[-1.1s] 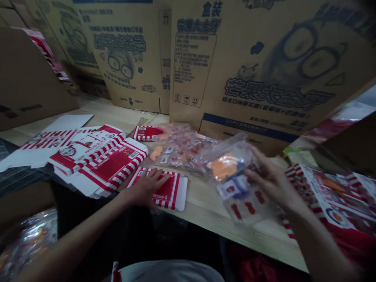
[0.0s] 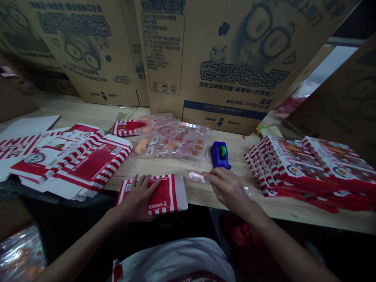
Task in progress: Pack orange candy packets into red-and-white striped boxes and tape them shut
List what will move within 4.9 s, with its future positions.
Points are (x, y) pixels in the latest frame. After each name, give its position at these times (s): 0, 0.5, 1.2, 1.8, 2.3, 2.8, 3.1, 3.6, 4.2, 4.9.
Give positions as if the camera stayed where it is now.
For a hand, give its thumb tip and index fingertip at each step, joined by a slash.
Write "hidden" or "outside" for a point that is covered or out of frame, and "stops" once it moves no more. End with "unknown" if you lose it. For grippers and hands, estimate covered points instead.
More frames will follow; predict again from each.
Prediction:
red-and-white striped box: (153, 194) (151, 196) (155, 196) (157, 198) (160, 197) (171, 191) (184, 223) (183, 233) (182, 241) (201, 232)
clear packet of orange candy: (214, 182) (210, 188) (207, 199) (202, 198) (203, 196) hidden hidden hidden hidden hidden
left hand: (151, 214)/(160, 179) (151, 215)/(158, 181) (158, 213)/(166, 182) (160, 217)/(169, 184) (165, 219)/(172, 184) (182, 209)/(163, 175) (171, 203)/(167, 183) (173, 198)/(169, 201) (168, 201)/(170, 206) (192, 200)/(192, 193)
right hand: (212, 182)/(200, 175) (212, 189)/(198, 183) (198, 187)/(185, 181) (192, 188)/(182, 187) (222, 194)/(219, 187) (196, 197)/(208, 193) (200, 195)/(202, 184) (197, 196)/(199, 201) (190, 201)/(189, 200) (213, 199)/(213, 200)

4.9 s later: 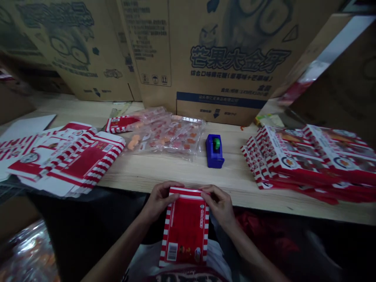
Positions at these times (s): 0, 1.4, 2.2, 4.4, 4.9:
left hand: (179, 195)/(181, 188) (187, 190)/(185, 188) (197, 193)/(194, 194) unknown

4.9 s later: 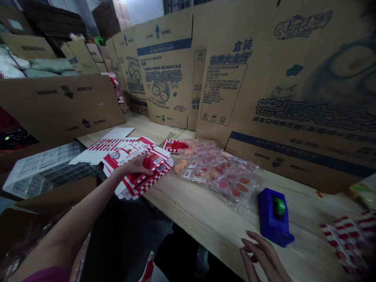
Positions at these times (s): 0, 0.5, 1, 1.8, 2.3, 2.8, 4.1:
red-and-white striped box: (146, 170) (146, 164) (216, 224) (226, 252) (228, 269) (229, 273) outside
left hand: (152, 173)/(149, 155) (153, 171)/(148, 150) (210, 241)/(201, 193) (213, 229)/(216, 219) (216, 219)/(218, 214) (222, 220)/(223, 217) (222, 233)/(224, 233)

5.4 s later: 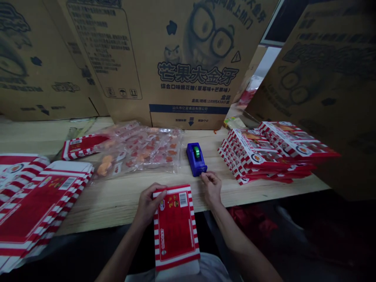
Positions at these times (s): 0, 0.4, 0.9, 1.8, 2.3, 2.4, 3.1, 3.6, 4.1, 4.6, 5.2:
red-and-white striped box: (176, 227) (147, 239) (150, 248) (129, 207) (129, 208) (131, 209) (144, 205) (145, 207) (146, 200) (169, 233) (170, 242)
clear packet of orange candy: (135, 157) (135, 157) (135, 157) (136, 157) (137, 163) (137, 164) (198, 207) (196, 200) hidden hidden hidden
left hand: (166, 191)/(166, 191) (171, 197)/(170, 198) (175, 206)/(175, 206) (112, 221)/(98, 204) (133, 238)/(141, 188) (133, 237)/(142, 189) (152, 225)/(160, 188) (155, 230)/(160, 189) (158, 215)/(152, 181) (156, 213)/(150, 191) (157, 211)/(157, 214)
right hand: (203, 174)/(202, 177) (186, 194)/(189, 199) (175, 214)/(179, 208) (93, 166)/(97, 167) unknown

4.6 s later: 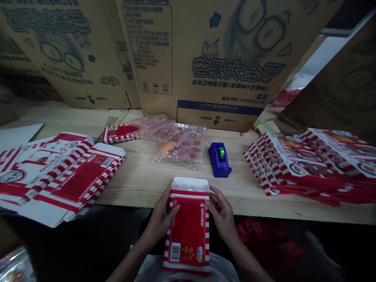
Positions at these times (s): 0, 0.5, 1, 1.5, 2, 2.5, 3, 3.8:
red-and-white striped box: (189, 226) (190, 234) (187, 239) (187, 239) (187, 238) (190, 238) (190, 237) (205, 244)
left hand: (177, 203)/(172, 182) (179, 202)/(178, 204) (177, 200)/(181, 199) (178, 197)/(178, 196) (179, 203)/(182, 200) (180, 197)/(179, 202) (184, 199)/(181, 202) (205, 200)/(203, 203)
right hand: (208, 199)/(209, 187) (205, 200)/(206, 205) (202, 199)/(200, 204) (198, 195)/(203, 200) (202, 203)/(202, 207) (228, 165)/(228, 167) unknown

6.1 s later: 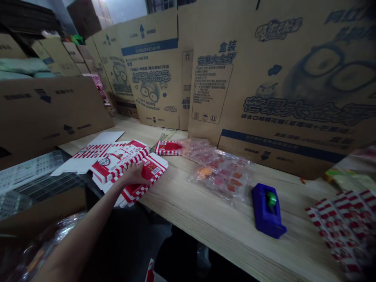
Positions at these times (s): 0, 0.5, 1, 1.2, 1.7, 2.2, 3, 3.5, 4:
red-and-white striped box: (141, 179) (141, 178) (140, 178) (142, 172) (215, 219) (228, 230) (225, 273) (225, 277) outside
left hand: (150, 183)/(143, 162) (149, 185)/(143, 164) (146, 180)/(141, 161) (147, 179)/(138, 152) (206, 226)/(198, 191) (206, 224)/(205, 232) (211, 219)/(212, 214) (215, 219)/(215, 213) (214, 225)/(214, 228)

